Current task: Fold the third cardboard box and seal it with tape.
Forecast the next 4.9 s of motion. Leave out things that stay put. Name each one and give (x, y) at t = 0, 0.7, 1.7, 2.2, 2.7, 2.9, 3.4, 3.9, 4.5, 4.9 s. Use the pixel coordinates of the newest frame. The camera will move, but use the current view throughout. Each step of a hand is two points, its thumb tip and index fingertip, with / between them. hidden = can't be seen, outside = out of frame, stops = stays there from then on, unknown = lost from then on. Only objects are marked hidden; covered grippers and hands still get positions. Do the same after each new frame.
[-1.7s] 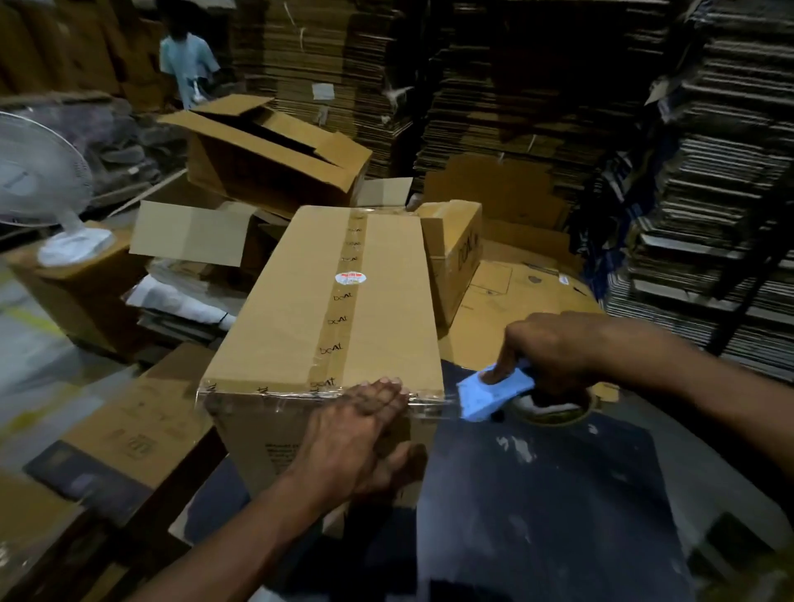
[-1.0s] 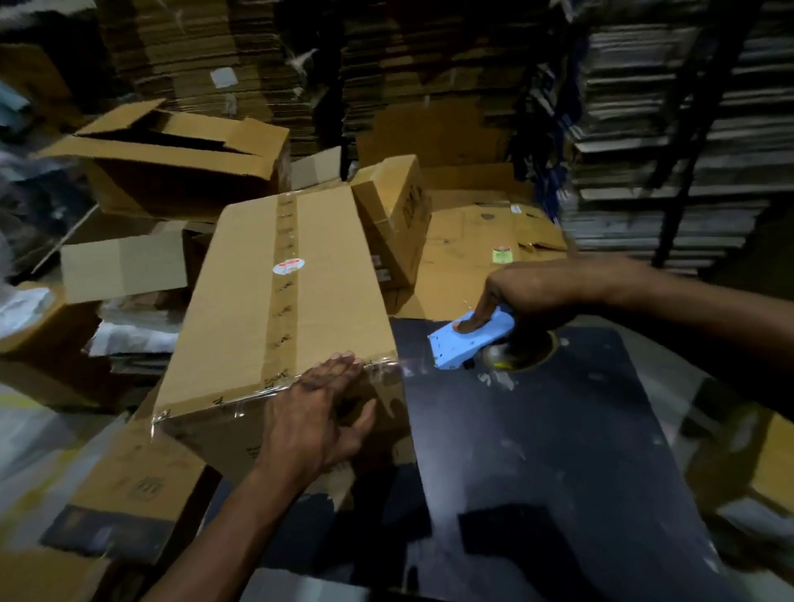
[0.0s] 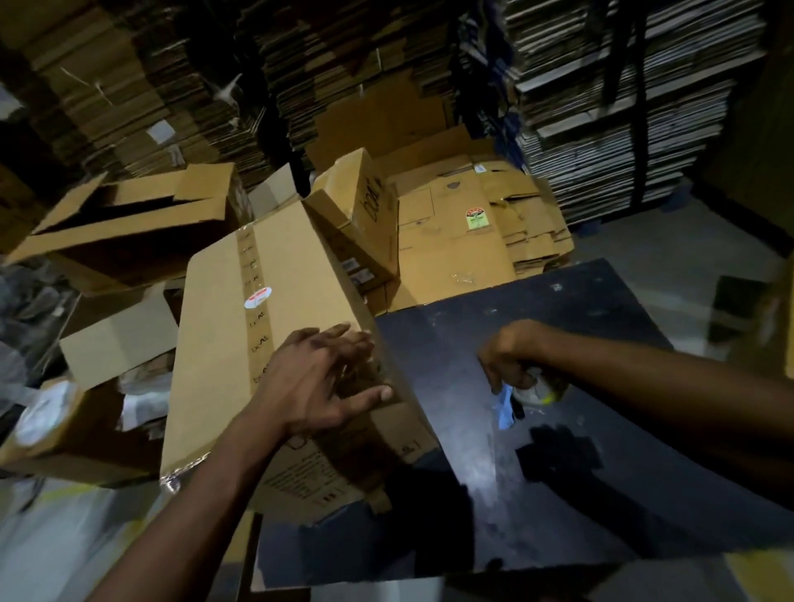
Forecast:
brown cardboard box with printed tape and round sticker: (279, 362) (291, 358) (293, 358) (282, 356) (282, 360) (281, 362) (279, 366) (276, 367) (267, 378) (262, 387)
blue tape dispenser with tape roll: (527, 395) (522, 426) (524, 417) stops
left hand: (387, 386)/(372, 350) (401, 405)/(389, 373) (369, 339)/(380, 334) (367, 339)/(380, 333) (367, 337)/(379, 332) (367, 337)/(380, 331) (367, 336)/(378, 330) (358, 331)/(369, 318) (303, 342)/(313, 331) (195, 385)/(202, 373)
right hand: (532, 376)/(506, 383) (527, 415)/(501, 422) (398, 372)/(385, 354) (400, 398)/(388, 389) (395, 386)/(382, 357) (390, 365)/(383, 348) (368, 395)/(379, 349) (378, 399)/(382, 355) (357, 375)/(350, 344) (306, 392)/(312, 358)

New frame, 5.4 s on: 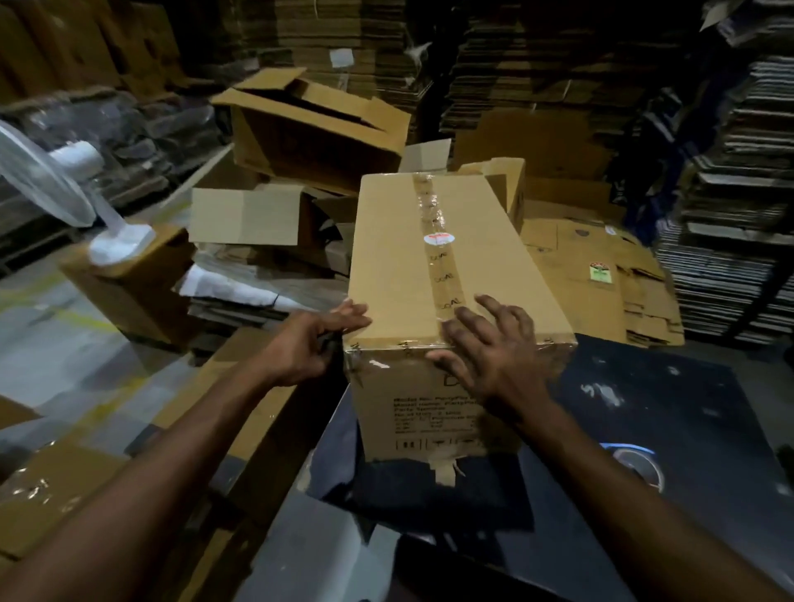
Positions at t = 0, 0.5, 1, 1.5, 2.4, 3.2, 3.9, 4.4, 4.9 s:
brown cardboard box with printed tape and round sticker: (444, 310) (438, 306) (433, 304) (432, 306) (430, 304) (431, 307) (424, 311) (451, 295) (730, 276)
left hand: (332, 358)/(368, 317) (344, 369)/(368, 313) (357, 366)/(375, 320) (365, 365)/(371, 319) (345, 366)/(365, 318) (348, 355)/(368, 319) (335, 241)/(336, 238) (400, 225)/(389, 218) (759, 84)/(729, 92)
right hand: (438, 349)/(454, 322) (366, 346)/(395, 310) (350, 402)/(390, 325) (357, 374)/(392, 326) (363, 362)/(384, 329) (374, 353)/(381, 329) (465, 261)/(480, 241) (498, 230)/(524, 245) outside

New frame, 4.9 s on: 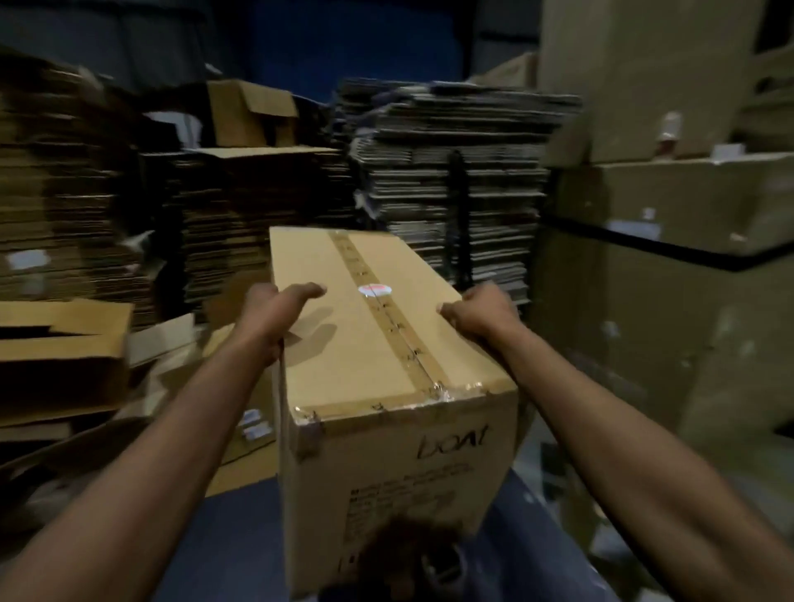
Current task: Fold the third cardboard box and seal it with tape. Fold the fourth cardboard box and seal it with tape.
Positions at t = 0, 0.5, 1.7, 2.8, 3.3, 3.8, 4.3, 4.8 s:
brown cardboard box with printed tape and round sticker: (387, 391) (676, 392) outside (788, 588) (788, 588) hidden hidden hidden
left hand: (324, 284)/(313, 289) (629, 311)/(616, 312) outside/(765, 536) outside outside (454, 581)/(444, 576) (227, 457)/(222, 461) (161, 429)/(164, 431)
right hand: (435, 307)/(456, 316) (775, 331)/outside outside outside outside (484, 552)/(475, 547) (290, 422)/(284, 425) (203, 383)/(203, 342)

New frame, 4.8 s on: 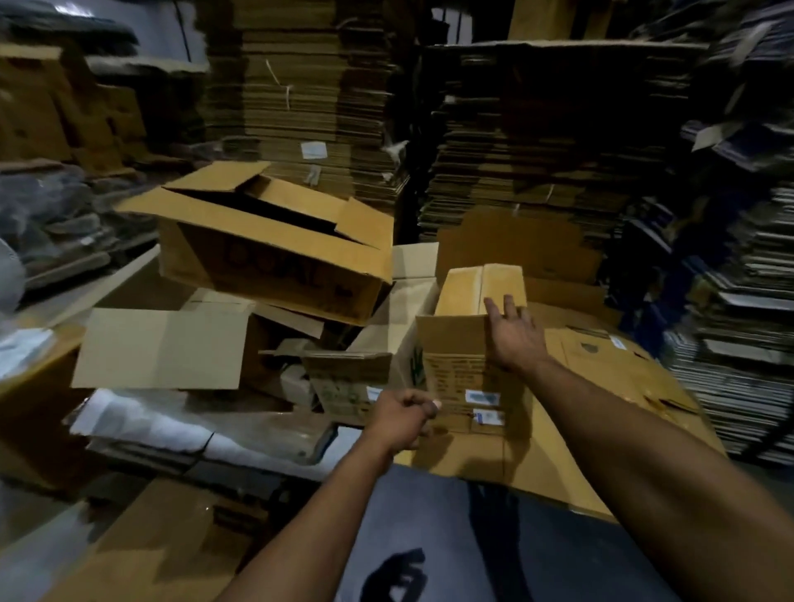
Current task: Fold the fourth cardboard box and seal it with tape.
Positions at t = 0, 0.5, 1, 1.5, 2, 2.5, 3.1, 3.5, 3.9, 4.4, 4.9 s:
yellow-brown boAt cardboard box with torn tape marks: (474, 348) (486, 360) (484, 431) (520, 560) (513, 586) outside outside (477, 587) outside outside outside
left hand: (435, 406)/(437, 409) (458, 363)/(450, 367) (509, 463)/(464, 458) (300, 575)/(311, 552) (235, 523)/(244, 519) (240, 508)/(240, 517) (170, 528)/(170, 512) (255, 585)/(270, 565) outside/(340, 599) (334, 595)/outside (268, 540)/(285, 543)
right hand: (477, 355)/(489, 299) (498, 356)/(509, 357) (548, 514)/(539, 496) outside outside outside (360, 525)/(366, 465) (365, 490)/(367, 441) outside/(397, 545) outside outside/(450, 582)

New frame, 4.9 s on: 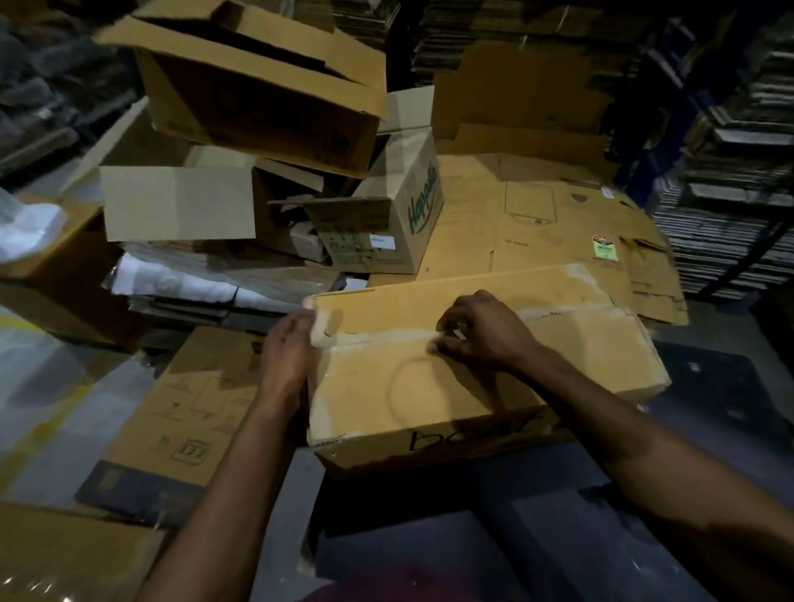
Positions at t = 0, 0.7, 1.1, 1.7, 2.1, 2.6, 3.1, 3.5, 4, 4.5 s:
blue tape dispenser with tape roll: (712, 487) (712, 487) (712, 487) (670, 517) (672, 405) (477, 289) (449, 315) (441, 314) (413, 324) (439, 339)
yellow-brown boAt cardboard box with torn tape marks: (478, 366) (521, 351) (545, 359) (581, 373) (562, 366) (549, 371) (543, 369) (519, 367) stops
left hand: (311, 302)/(322, 312) (481, 349)/(444, 308) (540, 369)/(488, 317) (537, 369)/(490, 316) (466, 354)/(424, 308) (447, 383)/(405, 325) (435, 366)/(412, 323) (403, 303)/(419, 327) (367, 327)/(373, 331) (351, 349)/(358, 354)
right hand: (429, 344)/(440, 331) (532, 330)/(524, 312) (694, 446)/(682, 436) (647, 497)/(645, 485) (595, 377)/(607, 374) (486, 302)/(472, 270) (470, 338)/(462, 293) (468, 339)/(460, 292) (442, 335)/(404, 287) (455, 336)/(418, 305)

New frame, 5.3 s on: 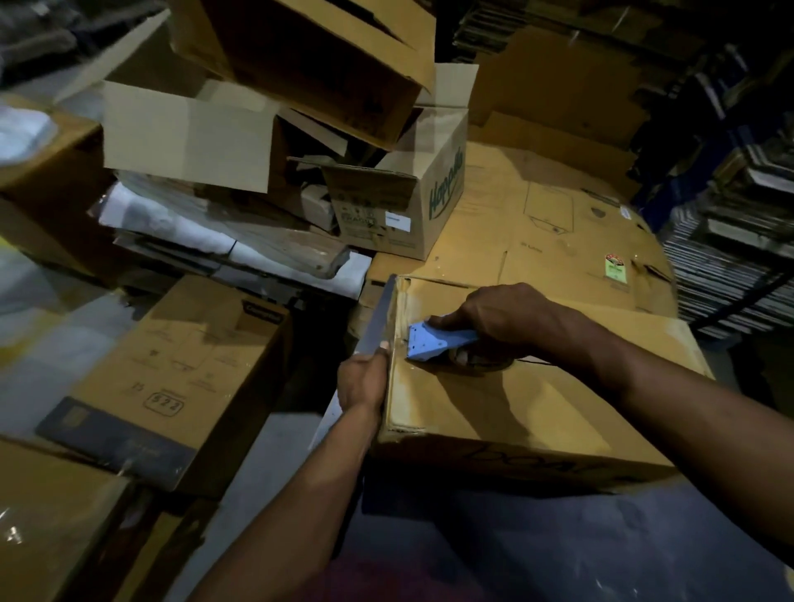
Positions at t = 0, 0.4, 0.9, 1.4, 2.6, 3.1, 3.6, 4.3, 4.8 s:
blue tape dispenser with tape roll: (452, 344) (445, 342) (490, 357) (487, 340) (534, 373) (534, 386) (560, 412) (594, 433) (592, 430)
yellow-brown boAt cardboard box with torn tape marks: (533, 385) (522, 381) (571, 390) (615, 410) (666, 422) (686, 436) (652, 452) (658, 453) (673, 465)
left hand: (386, 339)/(384, 365) (395, 336)/(389, 313) (456, 391)/(425, 320) (435, 393)/(419, 316) (465, 400)/(437, 320) (438, 387)/(425, 311) (487, 439)/(486, 357) (560, 485)/(551, 387) (565, 482)/(535, 376)
right hand: (454, 340)/(421, 309) (466, 347)/(420, 315) (489, 352)/(483, 336) (502, 348)/(467, 323) (544, 369)/(514, 354) (559, 404)/(537, 381) (588, 423)/(551, 389) (599, 430)/(593, 417) (605, 436)/(587, 415)

